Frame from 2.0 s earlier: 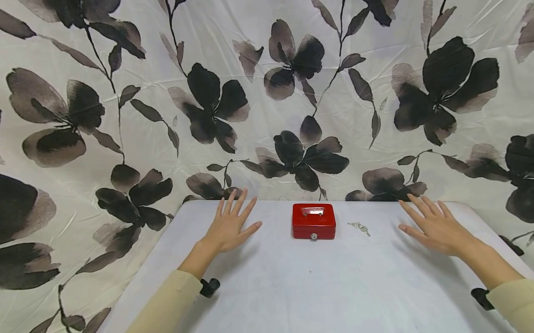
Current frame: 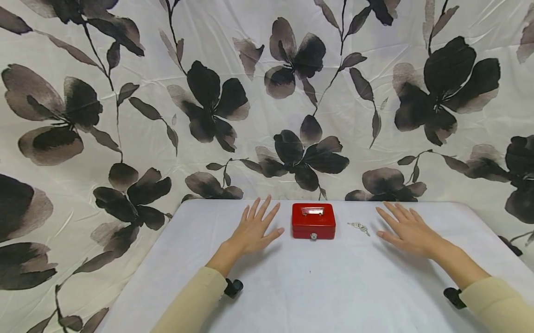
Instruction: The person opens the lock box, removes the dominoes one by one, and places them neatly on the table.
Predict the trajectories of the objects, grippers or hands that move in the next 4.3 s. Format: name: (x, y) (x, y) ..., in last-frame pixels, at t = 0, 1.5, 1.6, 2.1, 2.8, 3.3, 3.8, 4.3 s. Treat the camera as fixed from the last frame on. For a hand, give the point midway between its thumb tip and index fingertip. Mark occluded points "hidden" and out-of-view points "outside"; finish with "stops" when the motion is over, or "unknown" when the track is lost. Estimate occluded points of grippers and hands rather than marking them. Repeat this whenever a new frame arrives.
left hand: (273, 216) (285, 219) (286, 219) (287, 219) (292, 219) stops
right hand: (367, 220) (355, 220) (354, 221) (353, 222) (350, 225) stops

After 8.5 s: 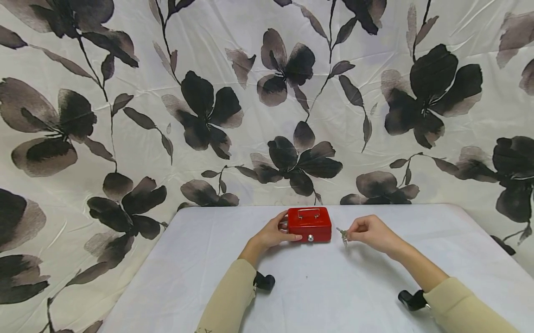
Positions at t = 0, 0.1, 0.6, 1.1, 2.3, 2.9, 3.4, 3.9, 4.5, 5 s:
small silver keys on a ring: (344, 235) (343, 235) (340, 237) (336, 239) (324, 244) (319, 243) (316, 243) (314, 243) stops
right hand: (338, 236) (337, 235) (334, 237) (330, 240) (317, 242) (312, 242) (310, 242) (307, 241) (305, 240) (303, 238)

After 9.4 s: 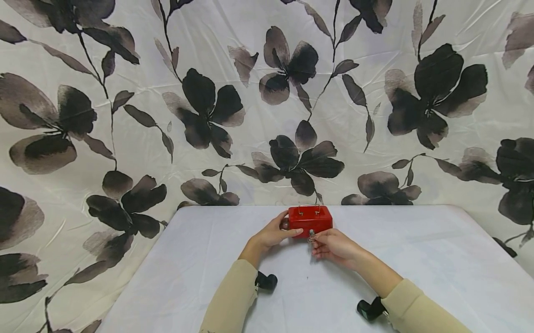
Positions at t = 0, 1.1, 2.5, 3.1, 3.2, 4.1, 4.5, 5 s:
right hand: (303, 240) (308, 237) (325, 227) (323, 223) (322, 223) (315, 220) stops

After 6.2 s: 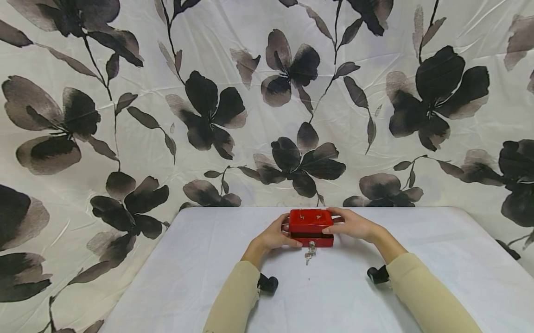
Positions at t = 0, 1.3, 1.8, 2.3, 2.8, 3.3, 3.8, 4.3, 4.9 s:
right hand: (316, 218) (315, 205) (316, 201) (317, 198) (317, 197) (317, 195) (316, 194) (318, 195) (320, 199)

